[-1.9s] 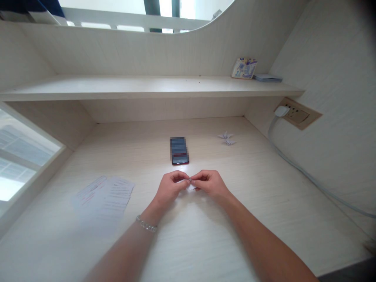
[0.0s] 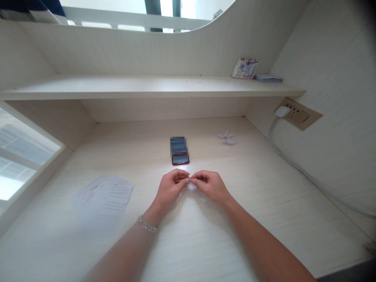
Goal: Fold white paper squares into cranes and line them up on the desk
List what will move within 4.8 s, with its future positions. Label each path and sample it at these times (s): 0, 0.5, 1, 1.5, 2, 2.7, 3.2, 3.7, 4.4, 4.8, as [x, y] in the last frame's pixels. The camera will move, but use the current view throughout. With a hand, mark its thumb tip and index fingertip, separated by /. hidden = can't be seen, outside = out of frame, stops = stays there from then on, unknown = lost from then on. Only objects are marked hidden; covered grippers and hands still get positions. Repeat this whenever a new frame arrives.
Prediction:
partly folded white paper crane: [191, 183] [192, 182] [191, 180] [191, 181] [193, 184] [192, 183] [192, 186] [192, 181] [190, 175] [190, 180]
right hand: [194, 180]/[191, 181] [193, 180]/[195, 176] [196, 176]/[194, 171] [195, 178]/[194, 174] [195, 180]/[195, 179] [198, 179]/[194, 173] [196, 182]/[196, 179] [196, 179]/[195, 175] [193, 178]/[191, 179] [195, 175]/[194, 173]

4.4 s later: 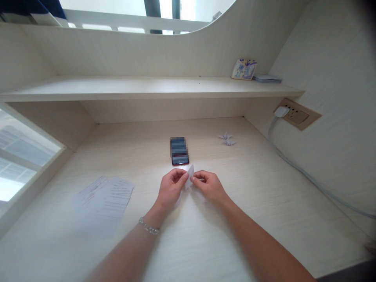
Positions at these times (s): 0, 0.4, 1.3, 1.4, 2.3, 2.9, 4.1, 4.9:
partly folded white paper crane: [190, 175] [190, 181] [188, 180] [188, 180] [190, 182] stops
left hand: [189, 176]/[188, 176] [190, 177]/[191, 174] [192, 182]/[191, 178] [192, 182]/[191, 179] [190, 182]/[190, 181] [191, 184]/[191, 183] [192, 182]/[191, 180] [192, 181]/[192, 179]

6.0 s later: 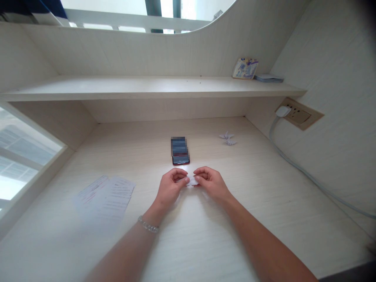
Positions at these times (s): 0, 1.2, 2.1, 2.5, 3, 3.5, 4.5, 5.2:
partly folded white paper crane: [192, 182] [192, 180] [188, 170] [192, 170] [191, 178] [191, 181] stops
left hand: [190, 179]/[187, 176] [191, 182]/[189, 179] [185, 173]/[184, 168] [192, 179]/[194, 171] [192, 180]/[192, 177] [191, 182]/[191, 180] [191, 183]/[191, 183] [190, 180]/[188, 176]
right hand: [195, 177]/[194, 174] [195, 181]/[194, 177] [199, 174]/[194, 171] [195, 173]/[192, 170] [193, 179]/[192, 178] [193, 182]/[192, 180] stops

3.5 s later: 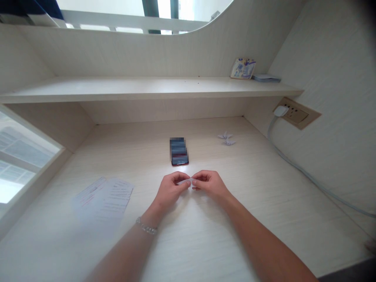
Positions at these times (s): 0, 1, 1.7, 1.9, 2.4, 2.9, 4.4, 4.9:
left hand: [190, 182]/[191, 181] [190, 183]/[190, 183] [189, 181]/[187, 177] [189, 181]/[187, 177] [189, 180]/[189, 177] [188, 180]/[190, 179] [186, 178]/[187, 173] [185, 178]/[185, 176]

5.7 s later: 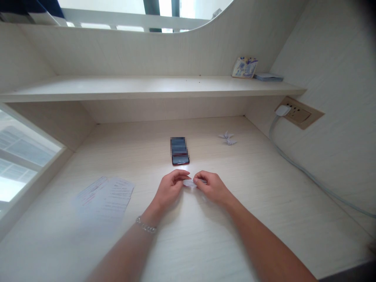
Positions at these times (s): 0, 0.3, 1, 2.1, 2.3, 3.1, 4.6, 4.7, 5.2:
partly folded white paper crane: [190, 183] [191, 183] [192, 183] [189, 171] [190, 171] [191, 171] [192, 169] [194, 168] [193, 173]
left hand: [184, 182]/[189, 174] [190, 182]/[191, 178] [187, 180]/[187, 178] [190, 176]/[189, 176] [188, 176]/[188, 174] [189, 176]/[190, 177] [191, 179]/[196, 176] [192, 179]/[198, 175] [194, 178]/[193, 174]
right hand: [197, 180]/[194, 183] [195, 182]/[192, 184] [201, 181]/[197, 183] [194, 175]/[192, 175] [194, 176]/[191, 175] [194, 176]/[189, 176] [196, 175]/[192, 173] [195, 175]/[194, 172] [197, 172]/[197, 174]

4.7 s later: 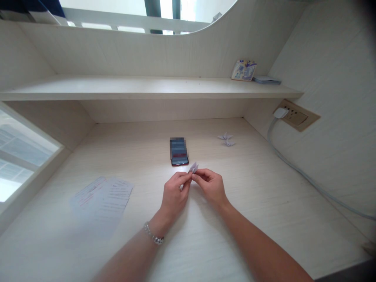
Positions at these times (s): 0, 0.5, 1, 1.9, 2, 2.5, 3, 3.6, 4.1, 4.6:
partly folded white paper crane: [193, 169] [193, 174] [192, 173] [192, 176] [191, 177] [191, 181] [192, 182] [193, 187] stops
left hand: [191, 180]/[197, 176] [193, 179]/[193, 175] [192, 179]/[194, 176] [190, 178]/[191, 176] [189, 177]/[189, 174] [191, 178]/[192, 178] [194, 180]/[194, 179] [195, 183]/[194, 183] [195, 184]/[195, 185] [197, 185]/[195, 187]

